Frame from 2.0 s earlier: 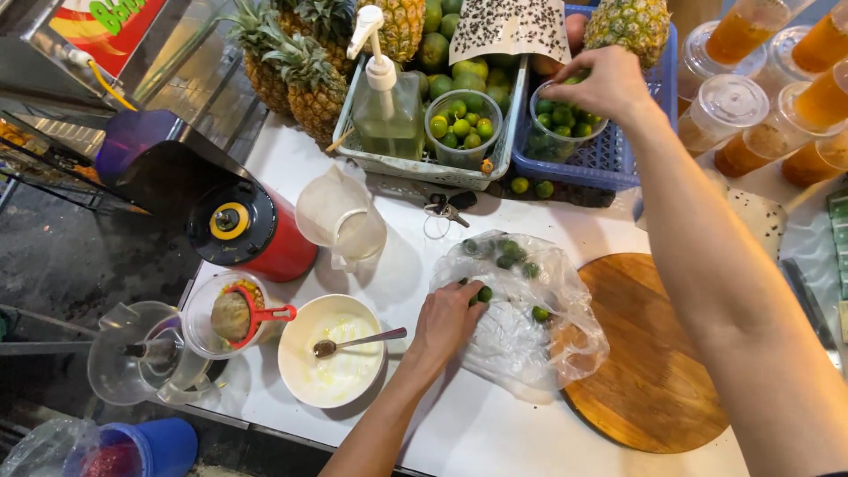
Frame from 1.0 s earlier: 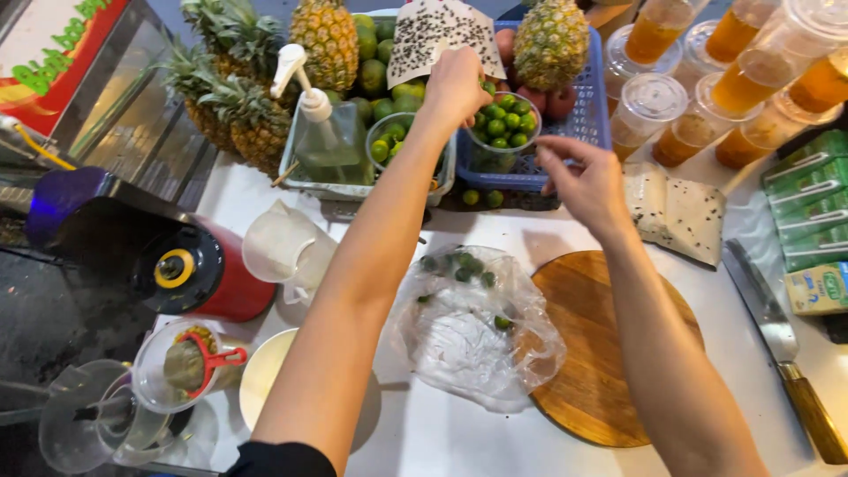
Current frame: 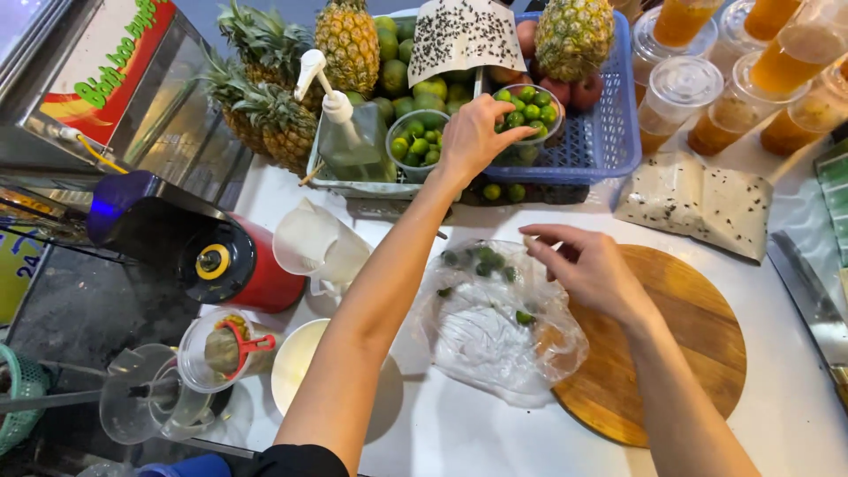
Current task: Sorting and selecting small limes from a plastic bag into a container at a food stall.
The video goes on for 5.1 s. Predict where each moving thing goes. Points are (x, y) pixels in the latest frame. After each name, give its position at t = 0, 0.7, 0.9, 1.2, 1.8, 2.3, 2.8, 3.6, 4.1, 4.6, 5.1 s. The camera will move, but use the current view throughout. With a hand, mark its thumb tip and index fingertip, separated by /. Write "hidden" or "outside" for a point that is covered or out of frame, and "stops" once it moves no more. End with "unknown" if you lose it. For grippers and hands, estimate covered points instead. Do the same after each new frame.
clear plastic bag: (501, 322) (499, 309) (494, 306) (493, 303) stops
handful of small green limes: hidden hidden hidden (504, 274) (495, 278) (500, 276) (436, 115) (407, 135) (391, 123) hidden hidden
handful of small green limes: hidden hidden hidden hidden (455, 280) (482, 255) (492, 268) (488, 267) (501, 261) (398, 124) (406, 113)
left hand: (529, 131)/(509, 113) (468, 286)/(459, 282) (453, 273)/(451, 241) (445, 290)/(444, 271) (463, 280)/(457, 268) (483, 256)/(479, 247) (499, 264)/(486, 251) (494, 274)/(484, 258) (500, 267)/(496, 257) (407, 123)/(388, 105) (413, 103)/(400, 119)
right hand: (531, 251)/(522, 235) (511, 305)/(510, 288) (521, 303)/(513, 284) (512, 285)/(514, 275) (488, 279)/(487, 267) (487, 284)/(491, 267) (422, 129)/(427, 106) (408, 152)/(398, 135) (370, 125)/(379, 113) (435, 122)/(430, 96) (471, 281)/(467, 269)

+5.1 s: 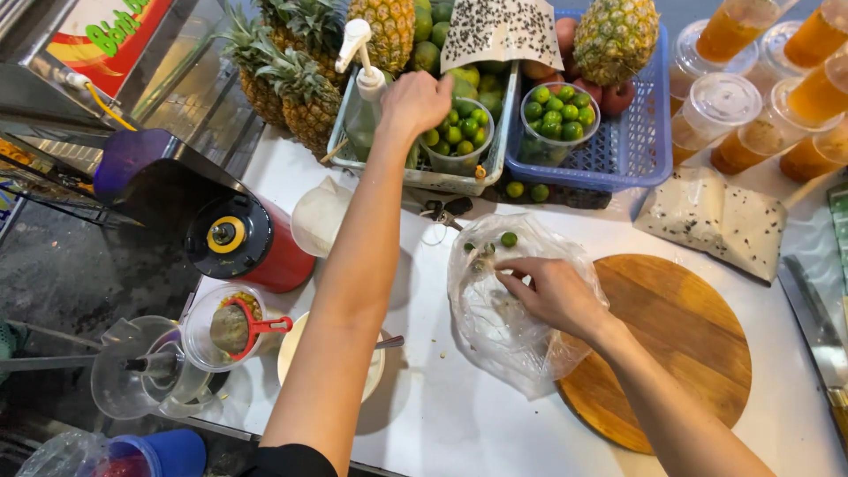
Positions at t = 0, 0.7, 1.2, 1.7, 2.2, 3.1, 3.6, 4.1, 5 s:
clear plastic bag: (523, 305) (523, 305) (523, 305) (514, 302) (519, 295) (518, 296) (520, 284) (535, 294) (532, 294)
small green lime: (517, 276) (502, 154) (477, 99) hidden hidden hidden hidden hidden hidden
handful of small green limes: hidden hidden hidden (507, 240) (515, 241) (515, 250) (527, 258) (577, 83) (554, 85)
handful of small green limes: hidden hidden hidden hidden hidden (458, 256) (485, 232) (484, 237) (487, 246)
left hand: (454, 91)/(436, 107) (451, 95)/(438, 96) (450, 97)/(438, 96) (462, 83)/(443, 88) (510, 294)/(507, 302) (476, 254)/(470, 250) (494, 237)/(482, 226) (508, 243)/(495, 239) (494, 233)/(490, 243)
right hand: (502, 281)/(497, 268) (483, 163)/(495, 148) (471, 103)/(476, 92) (502, 252)/(501, 243) (505, 250)/(506, 240) (507, 256)/(501, 244) (510, 270)/(517, 250) (548, 85)/(565, 80) (537, 97)/(550, 77)

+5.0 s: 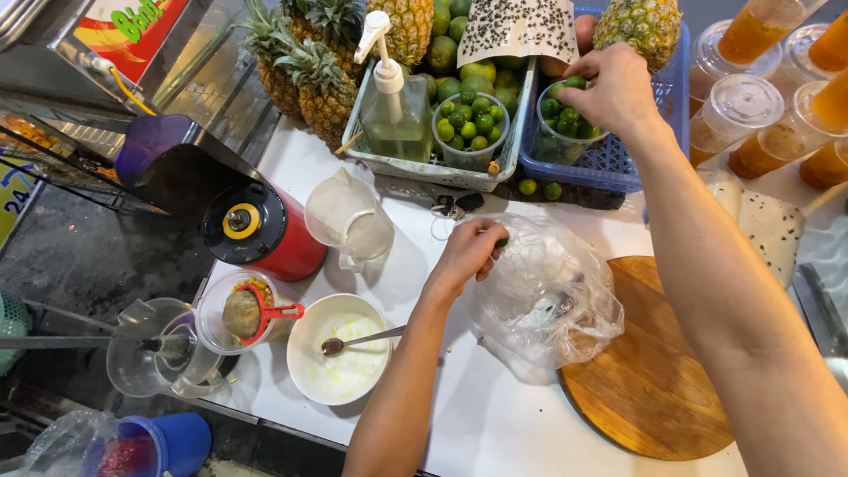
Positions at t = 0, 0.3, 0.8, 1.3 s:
clear plastic bag: (543, 294) (545, 293) (528, 282) (520, 284)
handful of small green limes: (500, 244) (503, 244) (461, 218) (460, 189)
left hand: (507, 231)/(502, 241) (522, 247)/(511, 248) (448, 171)/(480, 200) (428, 172)/(460, 166)
right hand: (556, 96)/(569, 76) (554, 99)/(561, 85) (475, 179)/(477, 154) (459, 200)/(455, 178)

